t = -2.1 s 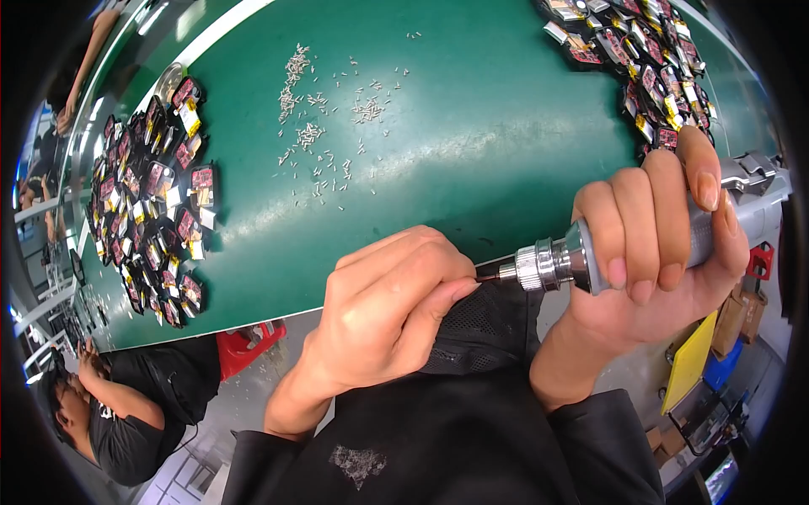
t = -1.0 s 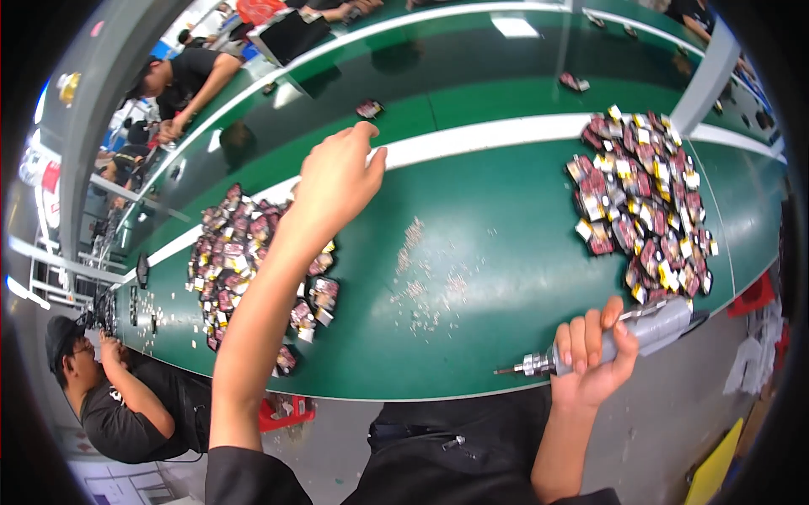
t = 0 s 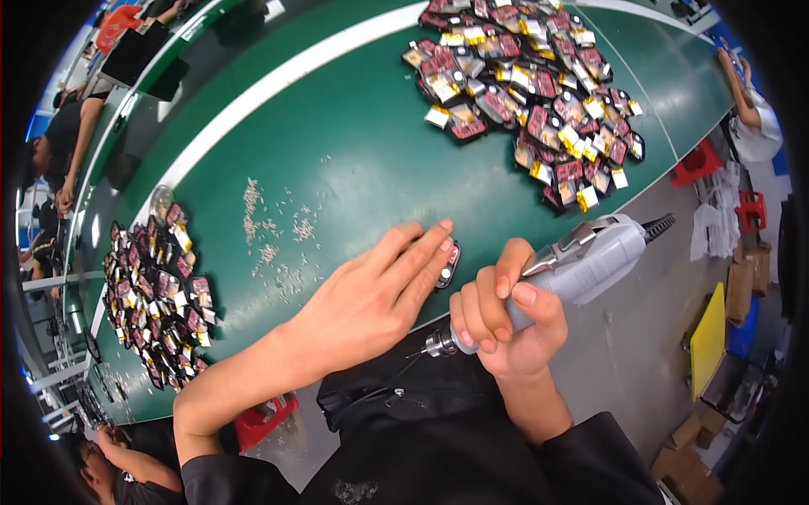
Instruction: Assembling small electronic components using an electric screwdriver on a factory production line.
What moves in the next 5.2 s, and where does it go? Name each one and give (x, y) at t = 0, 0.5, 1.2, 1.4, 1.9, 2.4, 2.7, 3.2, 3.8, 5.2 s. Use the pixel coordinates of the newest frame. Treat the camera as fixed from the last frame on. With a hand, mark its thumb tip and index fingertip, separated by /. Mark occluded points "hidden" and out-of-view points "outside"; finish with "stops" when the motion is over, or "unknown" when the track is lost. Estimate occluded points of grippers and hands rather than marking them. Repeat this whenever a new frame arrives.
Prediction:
grey electric screwdriver: (537, 288) (510, 315) (586, 291) (569, 268) (547, 252) (526, 259) (537, 242) (567, 213) (554, 229) (551, 233)
black module with red circuit board: (446, 263) (448, 279) (447, 286) (447, 288) (444, 283) (447, 283) (434, 285) (112, 306) hidden hidden
tiny silver screw: (408, 357) (430, 338) (460, 310) (451, 284) (446, 274) hidden hidden hidden hidden hidden
left hand: (411, 289)/(446, 245) (418, 288)/(427, 264) (413, 313)/(434, 277) (411, 305)/(432, 275) (409, 311)/(431, 276) (415, 311)/(436, 275) (414, 319)/(429, 278) (117, 313)/(104, 304) (258, 265)/(252, 248) (255, 248)/(249, 237)
right hand: (526, 280)/(509, 286) (490, 310)/(473, 311) (641, 279)/(627, 266) (631, 242)/(610, 231) (604, 215)/(577, 207) (571, 232)/(548, 240) (536, 251)/(527, 243) (574, 172)/(567, 184) (576, 192)/(561, 199) (577, 195)/(562, 200)

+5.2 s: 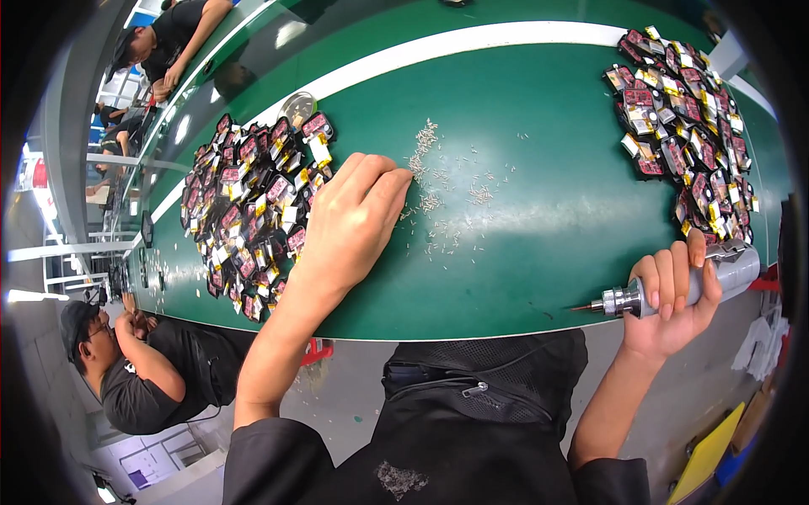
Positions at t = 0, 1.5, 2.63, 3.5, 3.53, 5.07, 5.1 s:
grey electric screwdriver: (683, 285) (681, 290) (666, 342) (673, 284) (672, 283) (640, 340) (641, 339)
black module with red circuit board: outside outside hidden (365, 24) (361, 26) (597, 295) (598, 295)
tiny silver screw: hidden hidden (528, 326) (542, 296) (539, 299) hidden hidden
left hand: (401, 189)/(404, 175) (392, 212)/(389, 205) (521, 318)/(523, 334) (369, 27)/(348, 13) (369, 31)/(348, 17) (555, 305)/(585, 281) (554, 307)/(584, 282)
right hand: (712, 261)/(701, 261) (713, 264)/(704, 262) (719, 340)/(713, 322) (687, 261)/(677, 260) (685, 259)/(675, 259) (627, 334)/(614, 329) (628, 335)/(616, 328)

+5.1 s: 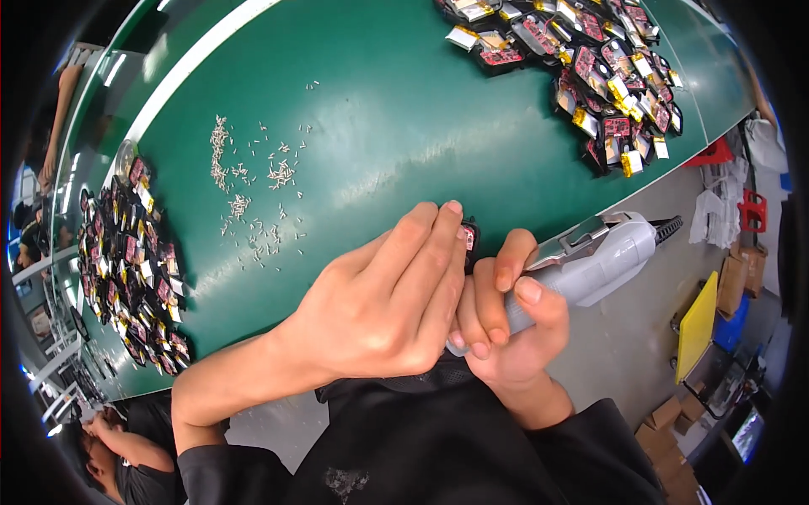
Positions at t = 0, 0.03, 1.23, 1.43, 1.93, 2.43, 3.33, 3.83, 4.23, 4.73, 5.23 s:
grey electric screwdriver: (550, 284) (550, 282) (627, 225) (600, 223) (686, 239) (574, 190) (582, 204) (590, 275) (573, 286) (574, 280) (581, 288)
black module with red circuit board: (468, 242) (468, 241) (456, 247) (459, 245) (426, 283) (68, 285) hidden hidden hidden hidden hidden
tiny silver screw: hidden hidden hidden hidden hidden hidden hidden hidden (364, 324) (369, 322) (399, 310)
left hand: (423, 267)/(448, 229) (422, 269)/(447, 230) (413, 279)/(441, 239) (421, 275)/(446, 237) (423, 296)/(430, 255) (97, 282)/(78, 269) (211, 224)/(204, 226) (349, 311)/(346, 308) (350, 321)/(380, 327) (342, 309)/(369, 340) (388, 312)/(395, 317)
right hand: (527, 282)/(506, 278) (530, 281)/(509, 277) (703, 199)/(662, 185) (669, 213)/(629, 205) (703, 300)/(684, 264) (588, 142)/(577, 152) (614, 162)/(596, 167) (690, 232)/(659, 215) (672, 245)/(648, 227) (670, 241)/(646, 226) (671, 256)/(648, 241)

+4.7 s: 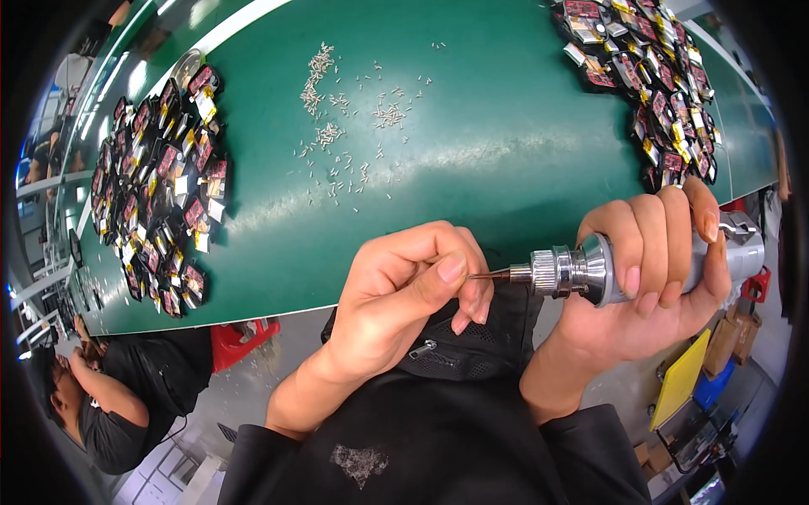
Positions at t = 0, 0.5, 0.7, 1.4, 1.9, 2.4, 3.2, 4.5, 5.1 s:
grey electric screwdriver: (657, 261) (661, 269) (663, 253) (647, 213) (641, 216) (648, 229) (612, 282) (704, 262) (678, 222)
black module with red circuit board: hidden hidden hidden hidden hidden (619, 136) (570, 166) (544, 238) (541, 241)
tiny silver screw: (470, 276) (490, 273) (497, 259) (489, 231) (497, 268) (512, 279) (460, 345) (582, 250) (558, 218)
left hand: (451, 256)/(459, 298) (480, 273)/(481, 280) (480, 252)/(487, 265) outside outside (499, 173)/(536, 156) (483, 180)/(507, 156) (478, 257)/(518, 220) (476, 258)/(513, 226)
right hand: (724, 240)/(710, 226) (723, 251)/(710, 238) (718, 230)/(709, 223) (661, 188)/(646, 192) (638, 200)/(620, 203) (661, 210)/(646, 213) (620, 265)/(606, 266) (757, 258)/(743, 236) (736, 203)/(714, 193)

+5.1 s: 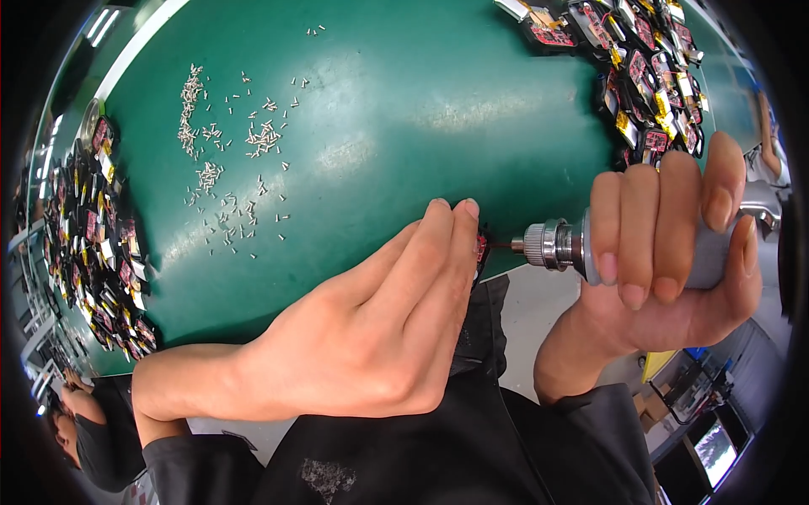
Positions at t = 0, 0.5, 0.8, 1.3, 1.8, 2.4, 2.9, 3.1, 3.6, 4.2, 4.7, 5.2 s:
grey electric screwdriver: (664, 250) (683, 263) (720, 268) (615, 206) (619, 215) (624, 227) (656, 327) (644, 361) (642, 364) (640, 357) (643, 241) (618, 203)
black module with red circuit board: (479, 252) (477, 253) (308, 289) hidden hidden hidden hidden hidden hidden hidden hidden hidden
tiny silver screw: hidden hidden hidden hidden hidden hidden (348, 326) (353, 350) (363, 354) (402, 325) (397, 285) (415, 295)
left hand: (396, 284)/(436, 244) (397, 289)/(439, 239) (320, 293)/(321, 233) (74, 246)/(52, 223) (193, 217)/(186, 193) (202, 225)/(190, 225) (335, 318)/(338, 318) (335, 341)/(362, 338) (341, 349)/(373, 351) (386, 319)/(380, 327) (104, 234)/(143, 163) unknown
right hand: (751, 235)/(722, 215) (757, 261)/(711, 233) (738, 297)/(724, 271) (651, 170)/(634, 178) unknown

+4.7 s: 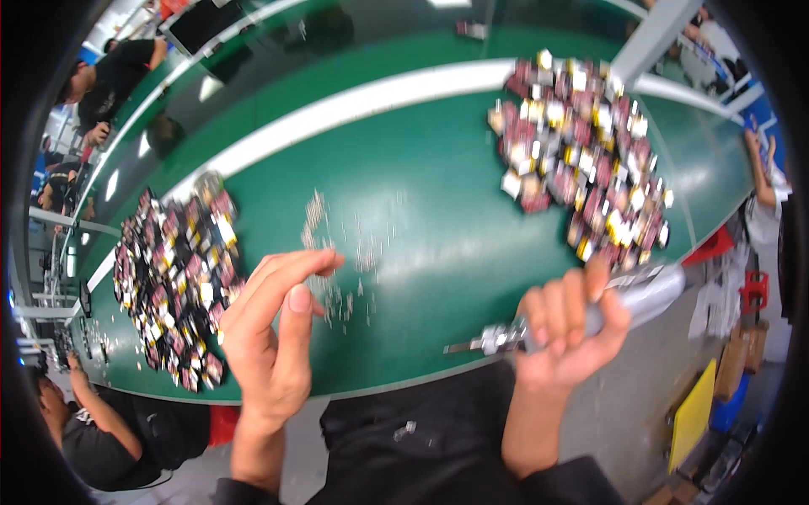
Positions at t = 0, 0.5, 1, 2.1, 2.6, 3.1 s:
grey electric screwdriver: (588, 318) (579, 301) (579, 299) (547, 380) (544, 366) (597, 339)
black module with red circuit board: (471, 29) (471, 29) (459, 28) (485, 331) (482, 338) (479, 339)
tiny silver screw: (446, 351) (455, 360) (457, 363) (432, 425) (459, 384) (487, 335)
left hand: (303, 282)/(329, 255) (465, 65)/(439, 36) (445, 38)/(443, 31) (445, 344)/(469, 317) (441, 353)/(469, 325) (435, 352)/(468, 326)
right hand: (618, 294)/(600, 297) (587, 287)/(571, 288) (575, 293)/(562, 291) (535, 385)/(521, 383) (532, 369)/(519, 364) (641, 325)/(622, 322)

